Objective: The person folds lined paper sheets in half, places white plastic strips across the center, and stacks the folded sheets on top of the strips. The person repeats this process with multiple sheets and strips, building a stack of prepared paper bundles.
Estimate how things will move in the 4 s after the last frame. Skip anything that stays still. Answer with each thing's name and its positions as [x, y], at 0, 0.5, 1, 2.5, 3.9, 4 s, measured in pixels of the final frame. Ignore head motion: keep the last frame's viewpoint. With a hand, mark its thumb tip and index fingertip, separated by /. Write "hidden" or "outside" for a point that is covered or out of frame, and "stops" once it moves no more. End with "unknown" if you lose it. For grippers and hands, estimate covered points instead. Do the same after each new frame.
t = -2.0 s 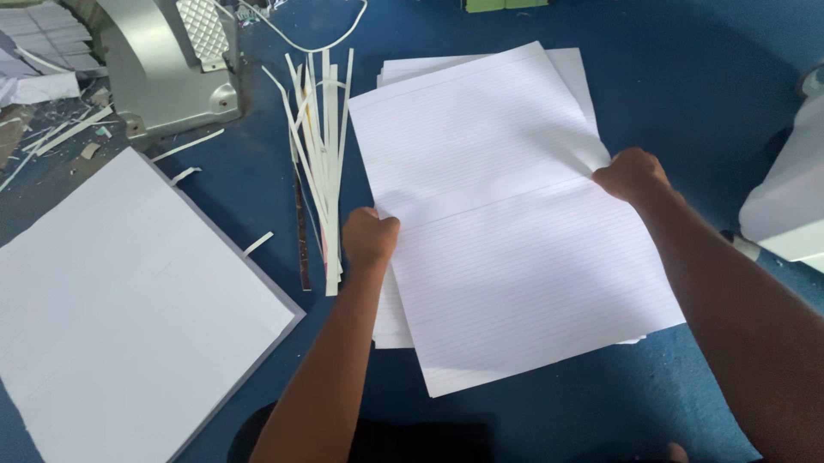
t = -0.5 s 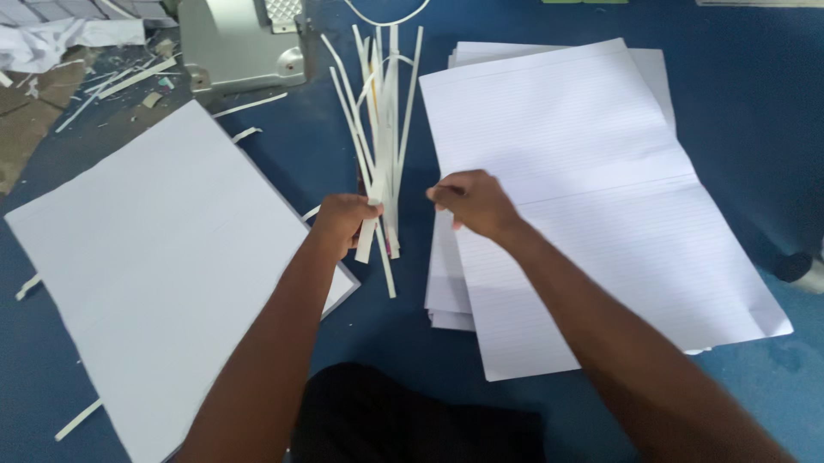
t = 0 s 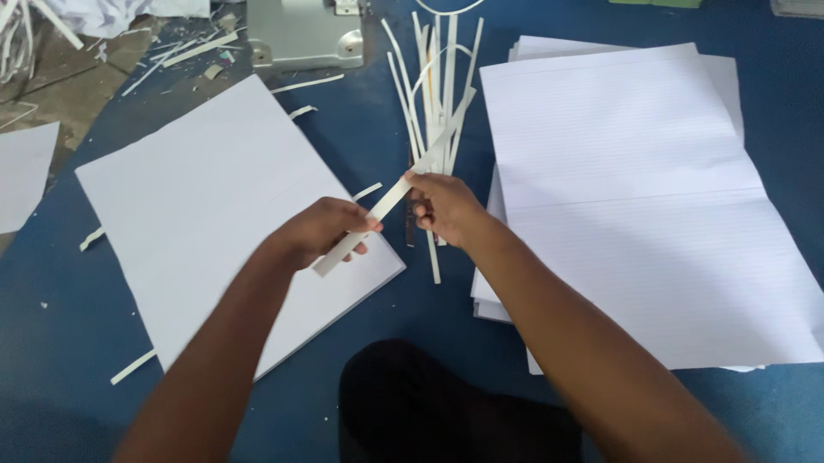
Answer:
wide white strip: [399, 189] [317, 230] [259, 261] [247, 277] stops
left hand: [374, 222]/[376, 230] [241, 283]/[248, 303] [151, 329]/[149, 347] [99, 290]/[94, 280] [395, 182]/[398, 188] [378, 179]/[383, 185]
right hand: [408, 175]/[409, 187] [374, 179]/[377, 186] [352, 188]/[353, 192] [384, 192]/[403, 203] [398, 163]/[401, 171] [388, 156]/[395, 161]

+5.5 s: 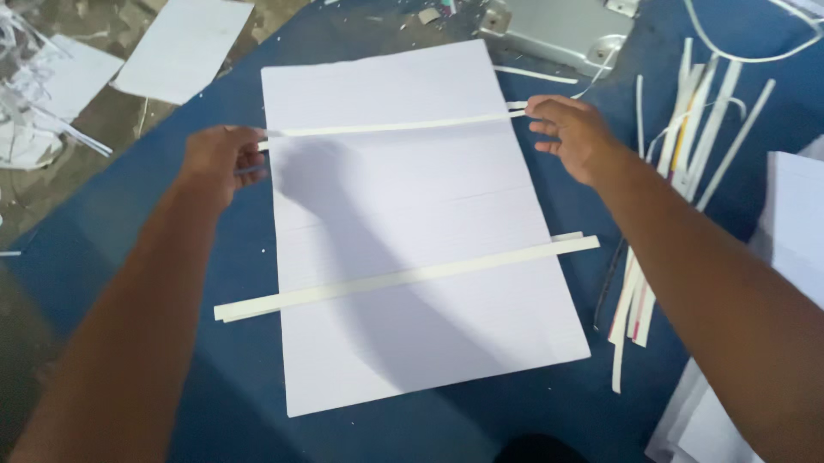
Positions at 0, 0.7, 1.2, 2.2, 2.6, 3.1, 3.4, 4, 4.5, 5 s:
batch of lined paper sheets: [805, 309] [805, 309] [805, 309] [805, 309] [805, 309] outside outside outside outside outside
narrow white strip: [397, 126] [375, 119] [381, 114] [369, 126] stops
left hand: [260, 134]/[257, 136] [239, 128]/[240, 134] [245, 133]/[243, 144] [358, 94]/[353, 77] [576, 218]/[578, 212] [754, 427]/[719, 403] outside/[745, 455] outside/[704, 453] [809, 449]/[745, 423] [781, 324]/[704, 298]
right hand: [538, 108]/[528, 106] [523, 85]/[508, 89] [525, 87]/[525, 79] [616, 103]/[591, 107] [740, 172]/[695, 177] [821, 339]/[815, 342] outside outside outside outside

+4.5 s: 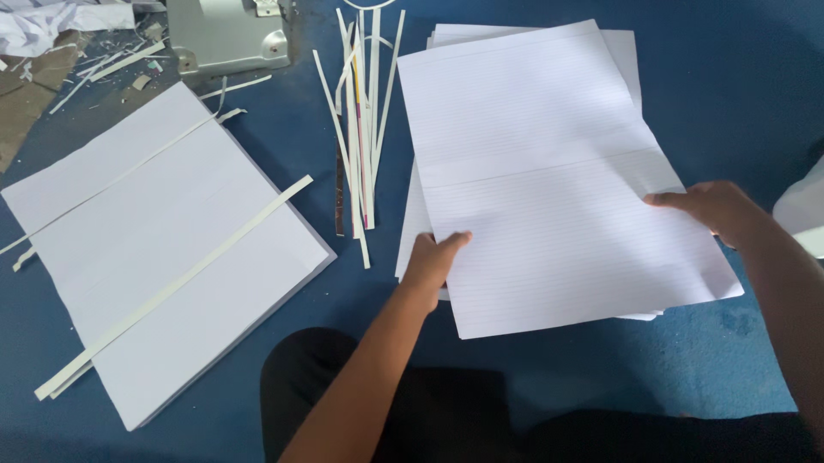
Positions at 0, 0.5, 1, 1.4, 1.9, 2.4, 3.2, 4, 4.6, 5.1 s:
batch of lined paper sheets: [543, 168] [539, 167] [535, 164] [541, 163] [542, 164] [548, 160] [356, 135] [113, 218] [102, 245] [118, 251]
left hand: [471, 234]/[459, 243] [447, 167]/[420, 176] [437, 161]/[412, 173] [433, 168]/[408, 168] [439, 168]/[413, 165] [436, 155]/[410, 148] [221, 129]/[193, 117] outside outside [21, 280]/[4, 272]
right hand: [645, 206]/[679, 212] [642, 177]/[668, 182] [636, 138]/[658, 146] [626, 150]/[646, 148] [627, 144]/[643, 142] [629, 138]/[652, 125] [436, 88]/[451, 71] [186, 141]/[193, 127] [181, 171]/[188, 158] [191, 182]/[195, 166]

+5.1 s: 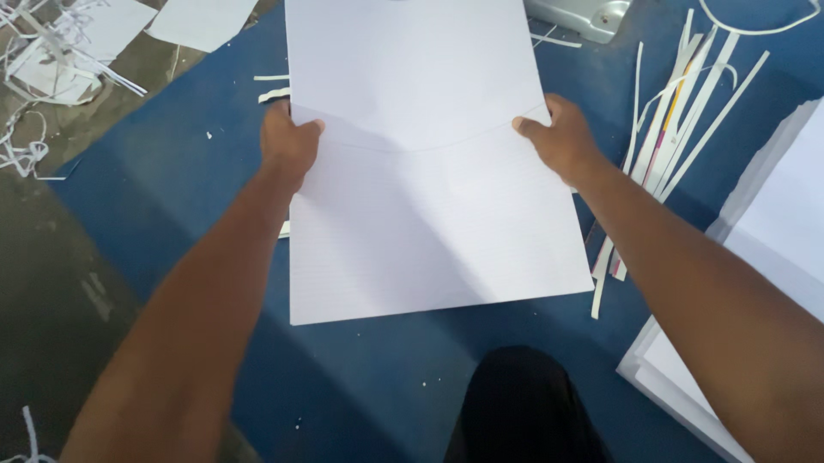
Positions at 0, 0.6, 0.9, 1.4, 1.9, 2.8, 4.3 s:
left hand: [320, 124]/[307, 107] [319, 152]/[304, 141] [319, 153]/[299, 144] [323, 150]/[300, 142] [325, 152]/[302, 141] [326, 148]/[315, 144] [319, 149]/[301, 162]
right hand: [514, 120]/[520, 106] [512, 141]/[518, 128] [513, 141]/[521, 133] [515, 138]/[527, 131] [514, 140]/[534, 133] [519, 150]/[541, 158] [530, 110]/[544, 143]

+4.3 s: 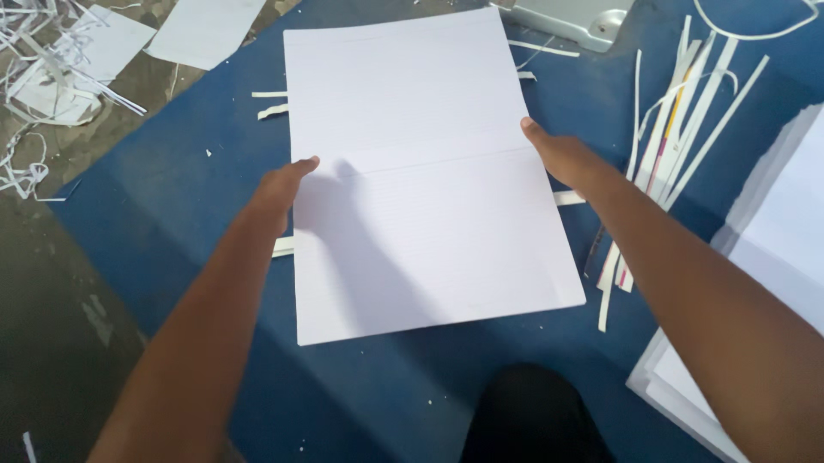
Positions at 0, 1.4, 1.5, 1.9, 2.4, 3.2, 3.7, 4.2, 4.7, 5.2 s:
batch of lined paper sheets: [415, 163] [411, 168] [412, 169] [414, 165] [417, 162] [412, 161] [410, 156] [405, 157] [403, 159] [400, 152]
left hand: [315, 163]/[299, 176] [311, 259]/[324, 274] [312, 263]/[323, 270] [299, 278]/[311, 274] [313, 301]/[349, 269] [291, 301]/[337, 255] [286, 314]/[296, 309] [306, 276]/[313, 286] [328, 297]/[292, 288] [357, 264]/[350, 249]
right hand: [524, 120]/[540, 151] [548, 198]/[532, 217] [548, 199]/[535, 214] [614, 214]/[603, 257] [610, 244]/[548, 253] [622, 244]/[569, 261] [609, 226]/[595, 252] [557, 217]/[552, 242] [538, 238]/[571, 246] [492, 200]/[504, 180]

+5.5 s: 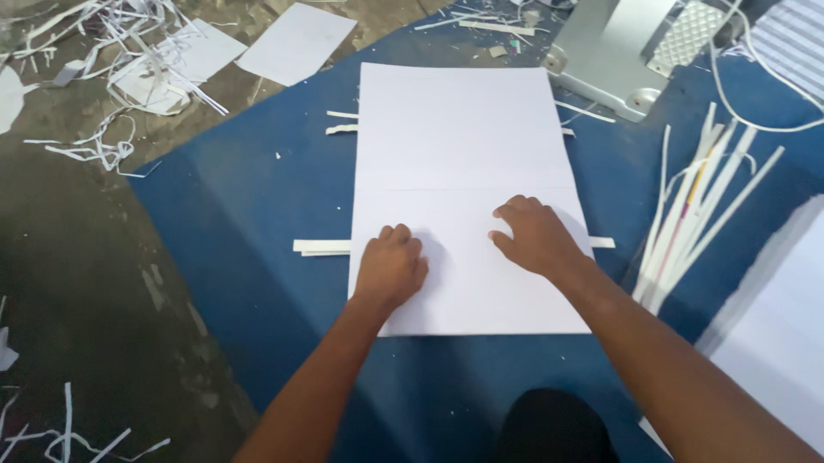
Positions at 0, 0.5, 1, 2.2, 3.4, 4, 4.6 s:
batch of lined paper sheets: [463, 188] [467, 188] [467, 192] [487, 202] [478, 209] stops
left hand: [423, 261]/[413, 258] [423, 265]/[422, 241] [339, 159]/[338, 164] [354, 174]/[351, 166] stops
right hand: [495, 237]/[498, 216] [445, 182]/[450, 158] [443, 180]/[450, 155] [394, 78]/[413, 62] [394, 85]/[416, 72] [394, 83]/[410, 74] [395, 86]/[414, 67]

